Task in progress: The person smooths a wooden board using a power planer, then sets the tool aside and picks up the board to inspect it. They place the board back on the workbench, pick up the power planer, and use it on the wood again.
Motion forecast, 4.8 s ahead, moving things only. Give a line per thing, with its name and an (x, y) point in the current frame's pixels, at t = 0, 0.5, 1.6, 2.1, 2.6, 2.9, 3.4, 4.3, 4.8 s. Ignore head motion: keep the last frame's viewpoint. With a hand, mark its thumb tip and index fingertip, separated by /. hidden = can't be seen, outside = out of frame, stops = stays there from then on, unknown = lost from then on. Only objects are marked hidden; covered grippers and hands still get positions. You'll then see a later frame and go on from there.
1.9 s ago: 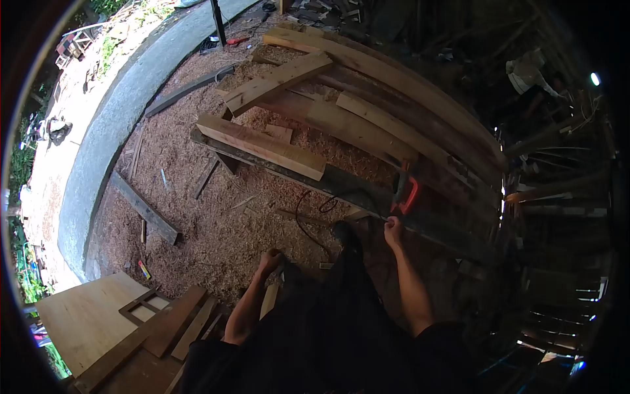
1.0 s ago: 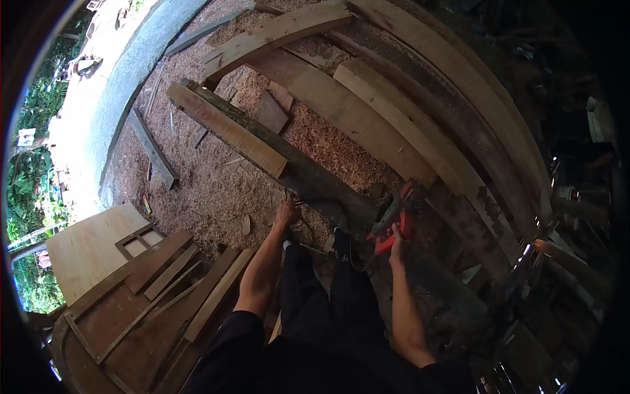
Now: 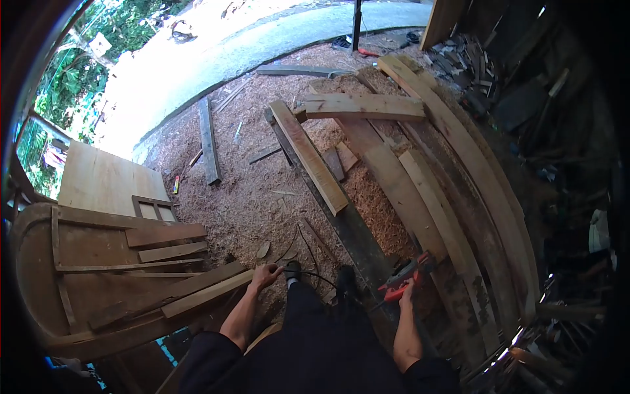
red electric planer: (406, 277) (386, 277) (356, 258) (372, 240) (372, 232) (373, 235) (374, 236) (357, 229) (346, 215)
black power cord: (317, 276) (283, 275) (299, 267) (316, 260) (340, 262) (342, 261) (343, 263) (335, 257) (331, 248)
left hand: (283, 267)/(276, 272) (251, 259)/(242, 258) (280, 252)/(277, 259) (293, 239)/(285, 249) (306, 249)/(300, 248) (300, 238)/(294, 253) (297, 240)/(295, 247) (290, 240)/(287, 248) (288, 233)/(285, 242)
right hand: (408, 277)/(406, 280) (403, 267)/(400, 271) (370, 262)/(370, 267) (381, 248)/(382, 252) (382, 240)/(383, 246) (382, 242)/(383, 248) (381, 240)/(382, 246) (364, 231)/(369, 236) (356, 220)/(359, 227)

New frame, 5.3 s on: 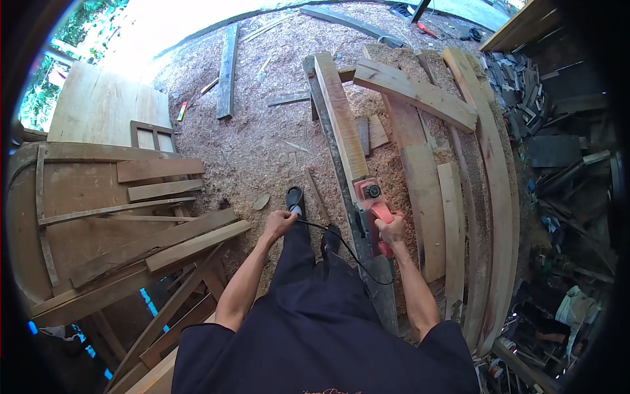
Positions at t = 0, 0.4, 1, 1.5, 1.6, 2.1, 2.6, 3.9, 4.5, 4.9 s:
red electric planer: (374, 214) (371, 202) (362, 180) (354, 157) (353, 153) (346, 136) (339, 114) (322, 70) (318, 58) (311, 45)
black power cord: (341, 238) (340, 229) (333, 213) (323, 182) (320, 178) (312, 160) (308, 135) (297, 94) (294, 84) (289, 84)
left hand: (297, 213)/(291, 218) (295, 208)/(290, 214) (286, 192)/(281, 201) (279, 158)/(276, 166) (278, 153)/(275, 162) (274, 134)/(270, 145) (272, 120)/(266, 133) (257, 98)/(253, 114) (256, 94)/(251, 110) (250, 102)/(248, 117)
right hand: (380, 219)/(381, 225) (376, 206)/(378, 212) (368, 183)/(371, 189) (359, 160)/(363, 166) (359, 157)/(362, 163) (352, 140)/(355, 146) (342, 117)/(346, 123) (327, 70)/(330, 78) (321, 55)/(324, 62) (314, 38)/(316, 45)

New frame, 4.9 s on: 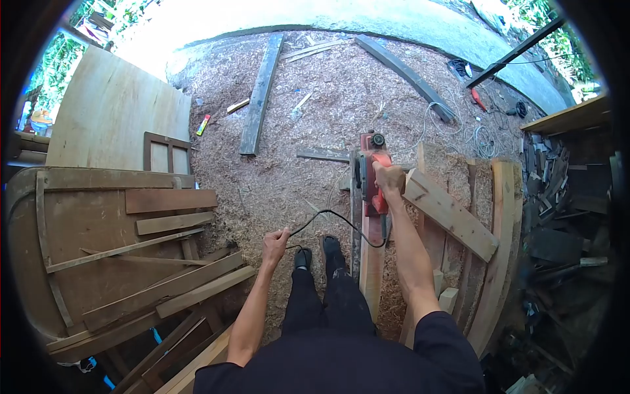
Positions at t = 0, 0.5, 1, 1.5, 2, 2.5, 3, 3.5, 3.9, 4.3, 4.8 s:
red electric planer: (373, 171) (378, 156) (401, 228) (377, 330) (367, 364) (378, 367) (373, 361) (374, 355) (374, 346) (375, 342) (375, 336)
black power cord: (335, 214) (332, 213) (338, 268) (329, 328) (326, 355) (343, 367) (344, 366) (345, 363) (346, 361) (347, 354) (345, 346)
left hand: (287, 228)/(282, 243) (280, 237)/(278, 251) (280, 263)/(277, 273) (288, 304)/(285, 304) (294, 331)/(292, 329) (313, 349)/(307, 348) (312, 357)/(308, 359) (313, 357)/(309, 358) (311, 355)/(304, 361) (310, 348)/(305, 352) (310, 336)/(303, 339)
right hand: (379, 164)/(379, 172) (383, 146)/(381, 153) (411, 225)/(406, 228) (386, 331)/(382, 332) (373, 367)/(370, 367) (382, 370)/(379, 371) (376, 364)/(376, 362) (375, 357)/(375, 356) (376, 348)/(376, 348) (377, 344)/(376, 342) (379, 338)/(378, 339)

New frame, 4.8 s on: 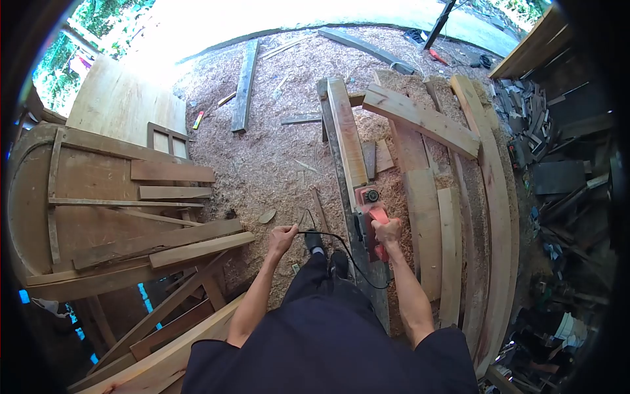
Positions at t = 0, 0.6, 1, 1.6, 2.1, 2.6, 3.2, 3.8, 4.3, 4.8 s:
red electric planer: (372, 222) (369, 207) (368, 197) (363, 178) (362, 171) (361, 161) (360, 138) (354, 116) (349, 104) (339, 83)
black power cord: (341, 239) (339, 224) (340, 211) (334, 194) (338, 182) (330, 173) (338, 155) (335, 136) (329, 124) (319, 107)
left hand: (297, 225)/(292, 236) (298, 204)/(291, 217) (301, 192)/(296, 203) (296, 175)/(291, 189) (300, 164)/(294, 177) (291, 155)/(285, 168) (298, 143)/(292, 155) (295, 124)/(292, 136) (290, 114)/(287, 126) (280, 104)/(274, 115)
right hand: (377, 221)/(378, 227) (375, 209)/(377, 214) (373, 198)/(375, 204) (369, 180)/(370, 187) (367, 173)/(370, 179) (365, 161)/(367, 168) (362, 139)/(365, 145) (356, 115)/(360, 121) (352, 104)/(355, 110) (345, 81)/(346, 87)

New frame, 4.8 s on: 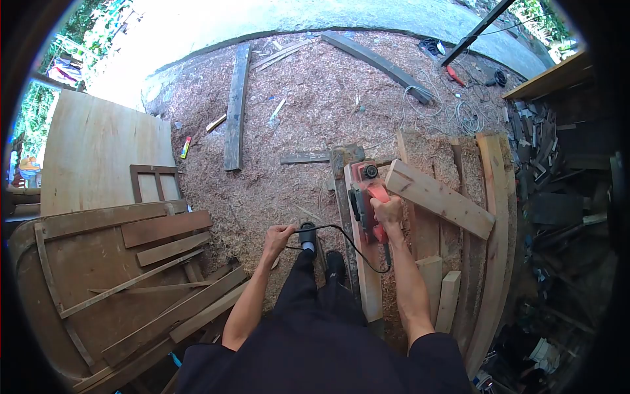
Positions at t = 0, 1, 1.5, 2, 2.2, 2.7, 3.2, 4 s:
red electric planer: (368, 200) (367, 152) (398, 228) (397, 293) (395, 305) (380, 339) (376, 348) (381, 331)
black power cord: (341, 230) (320, 205) (342, 259) (353, 305) (350, 313) (333, 341) (333, 356) (348, 343)
left hand: (293, 224)/(286, 239) (267, 217)/(264, 232) (289, 246)/(285, 259) (314, 290)/(309, 298) (312, 297)/(308, 305) (291, 325)/(288, 330) (295, 340)/(292, 345) (311, 333)/(306, 340)
right hand: (376, 199)/(376, 206) (377, 146)/(374, 155) (406, 231)/(402, 234) (403, 297)/(400, 300) (400, 310)/(397, 313) (387, 342)/(385, 344) (381, 350)/(380, 353) (383, 337)/(384, 335)

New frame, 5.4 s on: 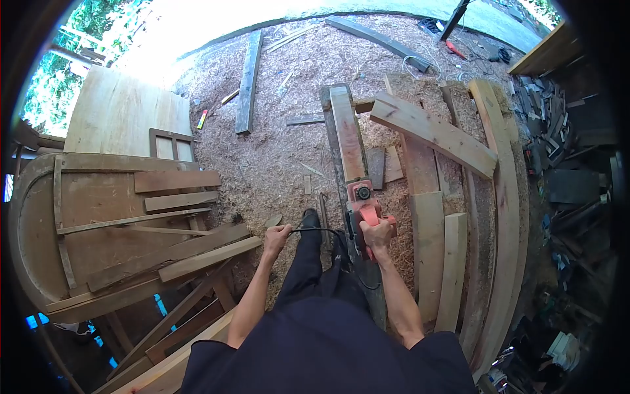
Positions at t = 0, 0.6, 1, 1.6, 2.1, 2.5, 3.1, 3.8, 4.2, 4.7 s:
red electric planer: (366, 217) (357, 193) (351, 167) (340, 133) (337, 110) (332, 86) (336, 78) (353, 185) (359, 255) (383, 291)
black power cord: (337, 234) (332, 211) (322, 192) (311, 162) (310, 142) (305, 131) (301, 136) (304, 210) (307, 262) (332, 296)
left hand: (289, 224)/(287, 237) (288, 200)/(283, 213) (277, 190)/(272, 203) (267, 169)/(264, 181) (268, 157)/(267, 168) (264, 157)/(264, 167) (253, 167)/(254, 178) (255, 209)/(254, 220) (260, 247)/(259, 256) (287, 271)/(284, 281)
right hand: (365, 221)/(368, 222) (359, 197)/(362, 200) (353, 168)/(356, 174) (345, 130)/(348, 138) (341, 107)/(344, 116) (336, 79)/(340, 87) (340, 73)/(342, 79) (360, 180)/(359, 187) (369, 254)/(367, 258) (389, 296)/(387, 299)

